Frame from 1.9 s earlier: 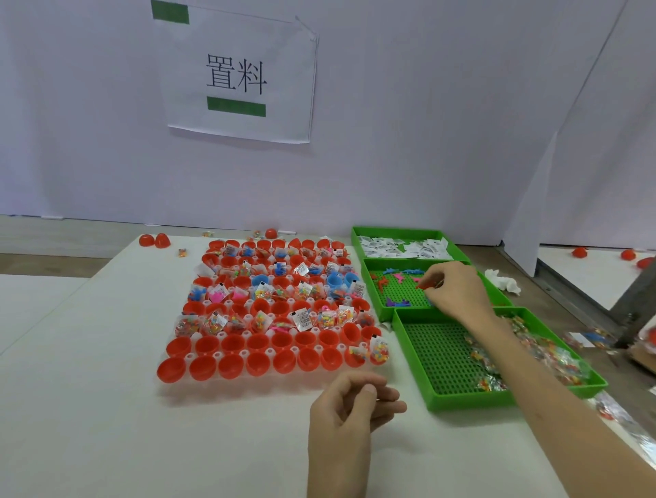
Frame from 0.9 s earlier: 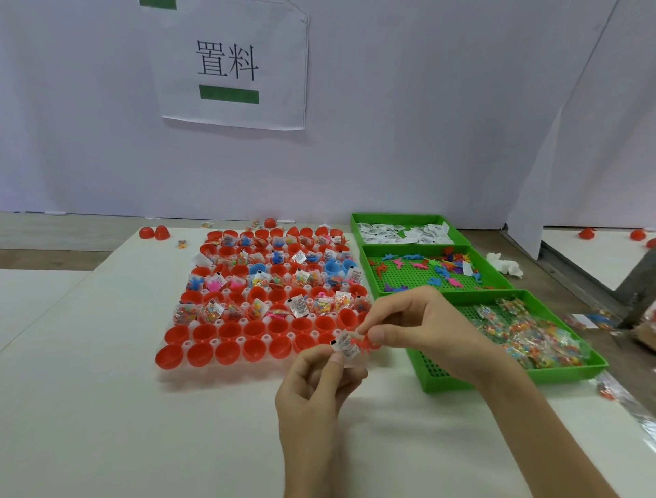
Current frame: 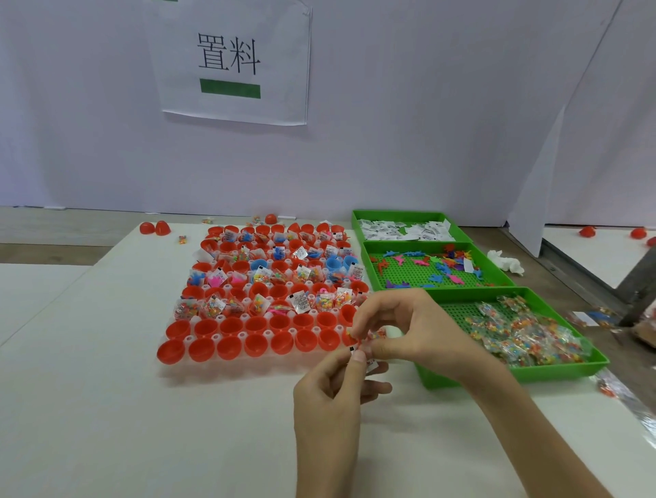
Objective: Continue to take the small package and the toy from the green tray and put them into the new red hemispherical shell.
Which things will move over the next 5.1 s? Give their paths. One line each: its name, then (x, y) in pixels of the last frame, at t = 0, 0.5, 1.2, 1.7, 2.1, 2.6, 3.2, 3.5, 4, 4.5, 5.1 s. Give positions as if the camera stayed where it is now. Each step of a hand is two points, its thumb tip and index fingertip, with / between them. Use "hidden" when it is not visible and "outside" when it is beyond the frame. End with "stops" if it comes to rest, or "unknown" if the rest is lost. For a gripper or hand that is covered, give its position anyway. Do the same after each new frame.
white printed packet with red toy: (367, 356) (369, 356) (363, 352) (361, 352) (359, 355) (361, 353) (368, 322) (340, 316) (330, 327) (328, 334) (330, 335)
clear bag of colorful candy: hidden hidden (476, 327) (423, 311) (362, 347) (362, 347) (371, 320) (342, 314) (331, 325) (328, 332) (332, 332)
left hand: (358, 350)/(375, 346) (365, 361)/(374, 347) (363, 358)/(364, 343) (359, 359)/(364, 346) (360, 354)/(368, 340) (365, 361)/(370, 343) (346, 349)/(324, 323) (343, 357)/(317, 316) (351, 359)/(316, 318) (353, 362)/(321, 318) (355, 364)/(320, 318)
right hand: (359, 350)/(355, 333) (425, 298)/(425, 290) (464, 332)/(463, 319) (420, 310)/(421, 294) (364, 348)/(366, 334) (361, 348)/(353, 330) (365, 325)/(366, 315) (336, 321)/(337, 318) (325, 326)/(325, 323) (320, 333)/(319, 331) (312, 332)/(320, 326)

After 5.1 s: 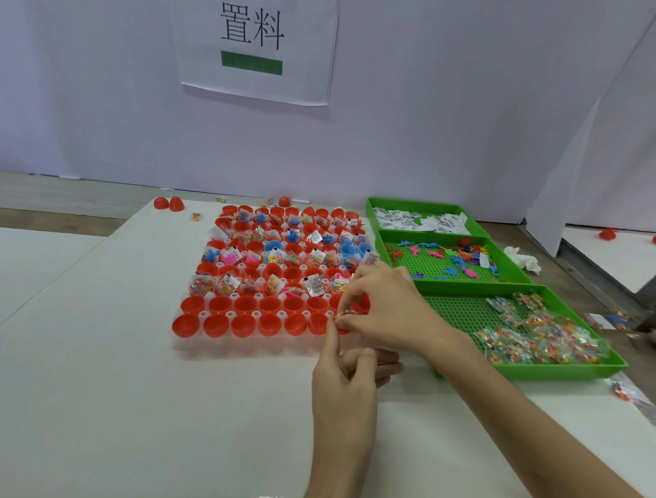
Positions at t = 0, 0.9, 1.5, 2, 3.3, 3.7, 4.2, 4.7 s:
white printed packet: hidden hidden hidden (428, 225) (378, 340) (379, 345) (375, 342) (380, 344)
small blue plastic toy: hidden hidden hidden (439, 271) hidden (422, 272) (419, 275) (414, 255)
left hand: (370, 350)/(335, 302) (359, 340)/(329, 297) (358, 344)/(361, 319) (358, 344)/(364, 322) (376, 347)/(385, 335) (377, 348)/(388, 343) (372, 343)/(386, 344) (377, 347)/(383, 330)
right hand: (326, 315)/(334, 310) (410, 219)/(399, 214) (417, 231)/(410, 231) (434, 223)/(426, 220) (407, 275)/(410, 274) (419, 266)/(420, 270) (416, 269)/(416, 272) (411, 251)/(410, 257)

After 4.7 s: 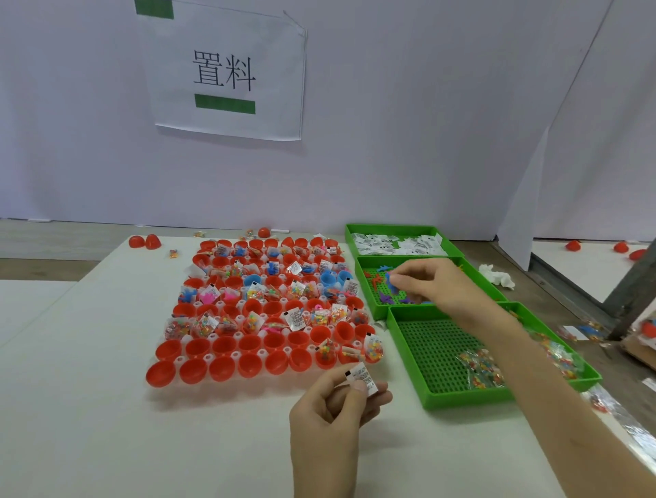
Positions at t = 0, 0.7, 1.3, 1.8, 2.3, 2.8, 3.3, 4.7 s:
white printed packet: (362, 379) (363, 384) (365, 390) (355, 377) (357, 384) (347, 387) (355, 384) (360, 380)
small blue plastic toy: (391, 283) (345, 383) (361, 386) (356, 379) (355, 384) (349, 383) (351, 384) (354, 363)
clear bag of colorful candy: hidden (476, 362) (473, 355) (361, 342) (354, 373) (345, 366) (355, 381) (359, 376)
left hand: (359, 382)/(364, 364) (359, 376)/(369, 362) (362, 375)/(361, 376) (349, 375)/(353, 366) (351, 373)/(344, 364) (343, 375)/(341, 367) (342, 372)/(343, 365) (360, 372)/(354, 368)
right hand: (388, 280)/(387, 286) (359, 377)/(347, 379) (462, 346)/(461, 353) (359, 331)/(353, 333) (346, 357)/(338, 361) (345, 357)/(338, 348) (341, 359)/(337, 364) (354, 357)/(343, 342)

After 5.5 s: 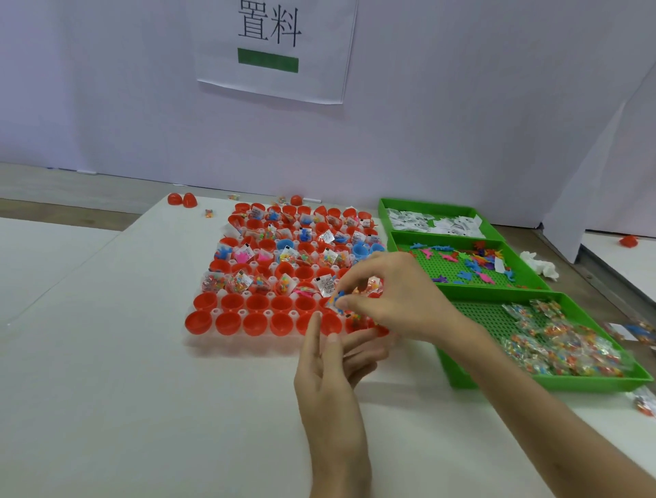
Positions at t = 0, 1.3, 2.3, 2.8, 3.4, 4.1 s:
white printed packet: (335, 303) hidden (333, 320) stops
small blue plastic toy: (339, 302) hidden (328, 326) stops
clear bag of colorful candy: (336, 305) hidden (333, 322) stops
white printed packet: hidden hidden hidden (432, 218) (444, 219) (442, 258)
left hand: (328, 329)/(314, 300) (343, 334)/(327, 305) (333, 335)/(323, 300) (330, 334)/(326, 302) (333, 335)/(331, 305) (356, 348)/(362, 327)
right hand: (333, 302)/(333, 297) (324, 319)/(320, 306) (408, 239)/(412, 234) (426, 221)/(424, 224) (442, 226)/(444, 212) (437, 258)/(444, 255)

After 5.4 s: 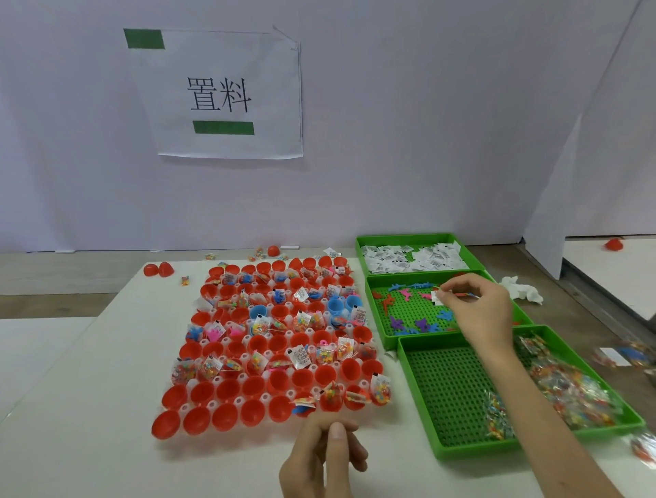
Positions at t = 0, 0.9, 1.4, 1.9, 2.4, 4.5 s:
white printed packet: (438, 298) (410, 323) (459, 293) (417, 298) (385, 302) (373, 397)
left hand: (339, 428)/(367, 441) (340, 435)/(361, 443) (319, 428)/(341, 446) unknown
right hand: (436, 294)/(440, 291) (406, 320)/(408, 314) (452, 295)/(452, 287) unknown

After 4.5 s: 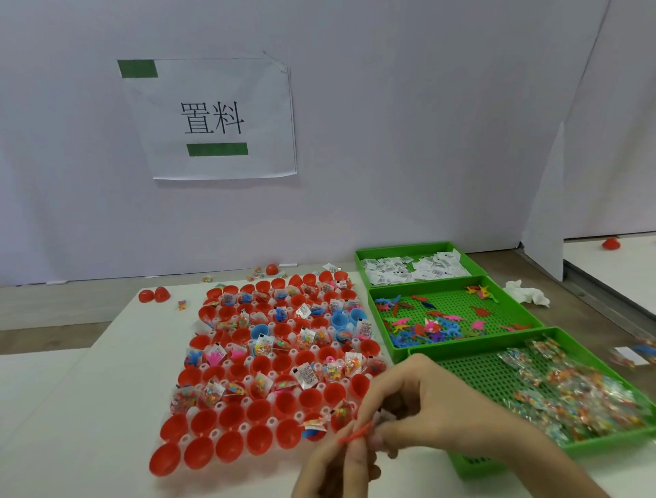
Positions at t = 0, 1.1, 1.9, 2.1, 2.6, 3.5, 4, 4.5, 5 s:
white printed packet: (383, 418) hidden (350, 426) (355, 425) (354, 422) (360, 435) (348, 431) (346, 427) (332, 409)
small red plastic toy: (357, 434) (349, 430) (338, 432) (334, 432) (335, 438) (347, 438) (338, 431) (340, 436) hidden
clear bag of colorful candy: hidden hidden (520, 366) (514, 366) (502, 365) (378, 451) (365, 446) (362, 443) (329, 445)
left hand: (355, 435)/(372, 433) (360, 448)/(357, 436) (343, 436)/(367, 445) (342, 438)/(366, 450) (346, 442)/(363, 456) (360, 444)/(376, 454) (347, 441)/(363, 437) (363, 438)/(369, 438) (325, 445)/(335, 425)
right hand: (361, 442)/(351, 429) (343, 447)/(336, 425) (364, 391)/(365, 401) (456, 344)/(460, 339) (480, 360)/(479, 361) (365, 429)/(359, 419) (356, 425)/(351, 412) (357, 429)/(347, 405) (327, 416)/(322, 411)

